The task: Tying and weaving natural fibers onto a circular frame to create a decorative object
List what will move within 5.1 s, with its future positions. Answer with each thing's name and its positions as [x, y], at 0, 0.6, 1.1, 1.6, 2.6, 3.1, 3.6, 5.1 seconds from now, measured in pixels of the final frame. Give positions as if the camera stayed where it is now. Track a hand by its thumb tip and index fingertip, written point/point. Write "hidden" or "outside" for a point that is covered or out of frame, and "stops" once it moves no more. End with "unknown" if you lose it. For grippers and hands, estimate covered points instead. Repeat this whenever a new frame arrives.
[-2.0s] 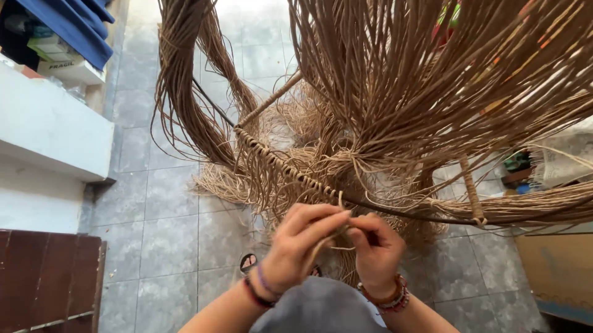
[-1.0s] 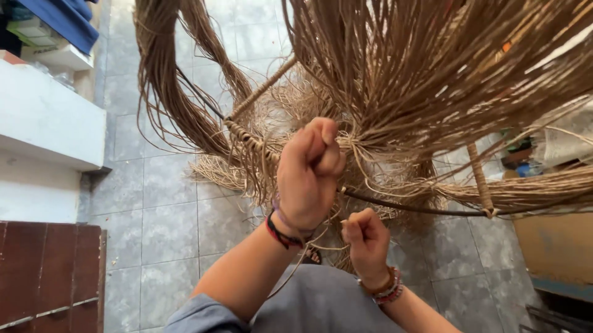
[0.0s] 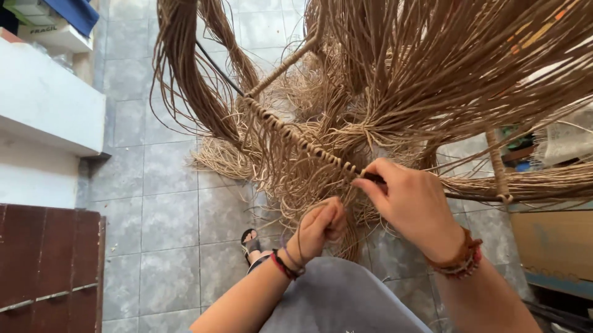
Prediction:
tan fiber strand: [355, 187] [347, 169] hidden hidden hidden hidden hidden hidden
left hand: [334, 203]/[333, 222] [315, 208]/[342, 194] [354, 291]/[358, 292] outside outside outside outside outside
right hand: [359, 185]/[367, 177] [349, 174]/[365, 179] [379, 293]/[382, 258] outside outside outside outside outside

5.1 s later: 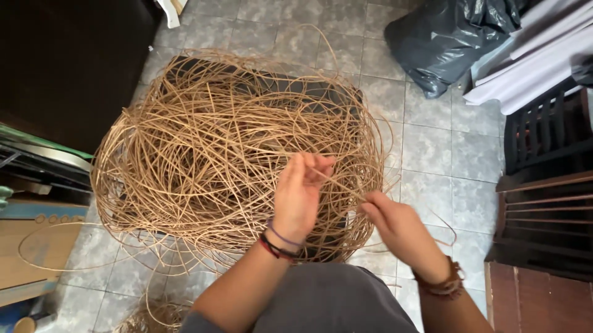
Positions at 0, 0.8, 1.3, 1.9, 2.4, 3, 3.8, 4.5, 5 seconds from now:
tan fiber strand: [345, 188] [377, 205] [371, 242] [419, 247] [392, 285] outside outside outside outside
left hand: [294, 155]/[311, 167] [332, 191]/[341, 160] [323, 201]/[335, 218] [452, 298]/[415, 272] outside/[378, 319] outside outside outside outside
right hand: [362, 206]/[359, 205] [376, 215]/[370, 225] [382, 260]/[379, 273] [432, 249]/[428, 246] [420, 265]/[412, 259] outside outside outside outside

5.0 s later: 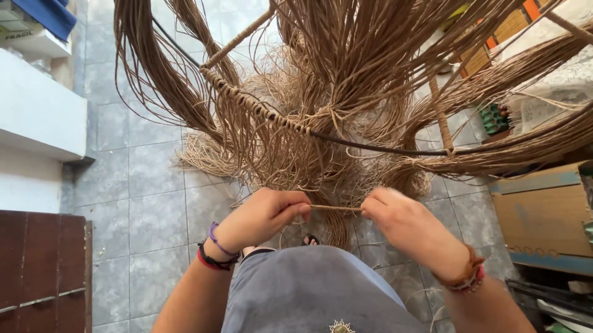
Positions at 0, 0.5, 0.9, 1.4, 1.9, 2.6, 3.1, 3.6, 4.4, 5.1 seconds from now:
tan fiber strand: [335, 208] [351, 202] [356, 142] [369, 171] [393, 159] [358, 180] [356, 186] [353, 167] [342, 178] [338, 177]
left hand: [308, 206]/[307, 218] [326, 208]/[336, 182] [355, 181]/[348, 147] [360, 202]/[355, 207] [383, 155]/[374, 129] [343, 197]/[331, 218] [345, 227]/[332, 236] [369, 184]/[366, 200] [338, 218]/[325, 221] [333, 218]/[319, 221]
right hand: [369, 213]/[371, 217] [383, 199]/[377, 194] [374, 134]/[369, 127] [383, 189]/[372, 176] [386, 170]/[386, 160] [371, 177]/[367, 179] [368, 179]/[363, 171] [363, 174]/[357, 167] [351, 175]/[348, 166] [347, 178]/[338, 169]

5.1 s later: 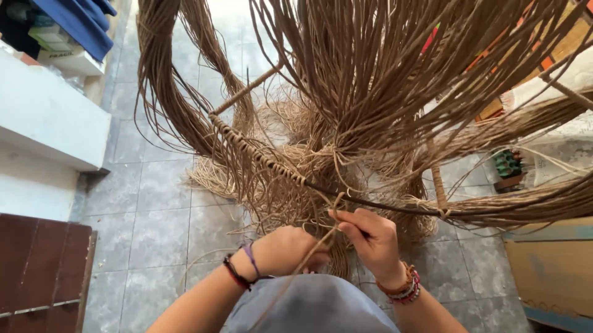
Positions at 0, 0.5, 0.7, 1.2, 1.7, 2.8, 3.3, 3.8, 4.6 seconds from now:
tan fiber strand: [334, 220] [333, 209] [327, 219] [332, 219] [325, 213] [310, 221] [323, 212] [308, 203] hidden
left hand: [326, 262]/[312, 262] [344, 235]/[338, 251] [309, 255]/[295, 256] [308, 248]/[301, 252] [294, 185]/[302, 213] [289, 197]/[295, 189] [303, 229]/[301, 252] [307, 221]/[315, 210] outside
right hand: [341, 224]/[334, 213] [344, 221]/[339, 211] [339, 219]/[335, 208] [343, 214]/[338, 206] [338, 220]/[338, 210] [324, 221]/[315, 230] [334, 205]/[338, 182] [315, 189]/[346, 204] outside/[320, 332]

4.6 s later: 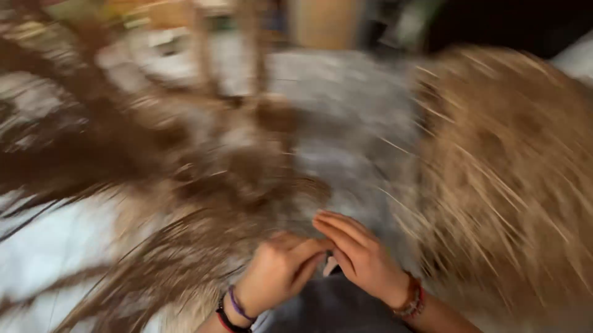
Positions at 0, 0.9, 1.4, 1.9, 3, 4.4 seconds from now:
tan fiber strand: hidden hidden [592, 246] outside outside outside
left hand: [322, 257]/[332, 245] [507, 237]/[497, 230] outside [566, 209]/outside outside outside
right hand: [329, 245]/[315, 221] [549, 274]/[553, 263] [567, 259]/[566, 247] outside outside outside

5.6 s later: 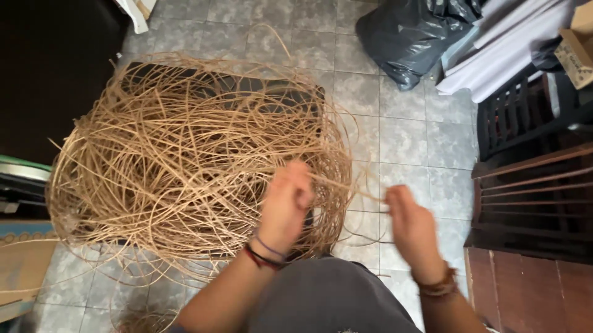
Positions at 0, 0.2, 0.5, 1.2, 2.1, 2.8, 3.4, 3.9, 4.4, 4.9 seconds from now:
tan fiber strand: [345, 187] [350, 187] [339, 196] [329, 212] [320, 301] outside outside outside outside outside
left hand: [306, 170]/[306, 176] [303, 169]/[307, 180] [310, 177]/[325, 188] [279, 189]/[302, 182] outside outside outside outside outside outside
right hand: [392, 199]/[386, 199] [399, 192]/[391, 188] [360, 198]/[355, 196] [356, 223]/[348, 228] [321, 271]/[314, 271] outside outside outside outside outside

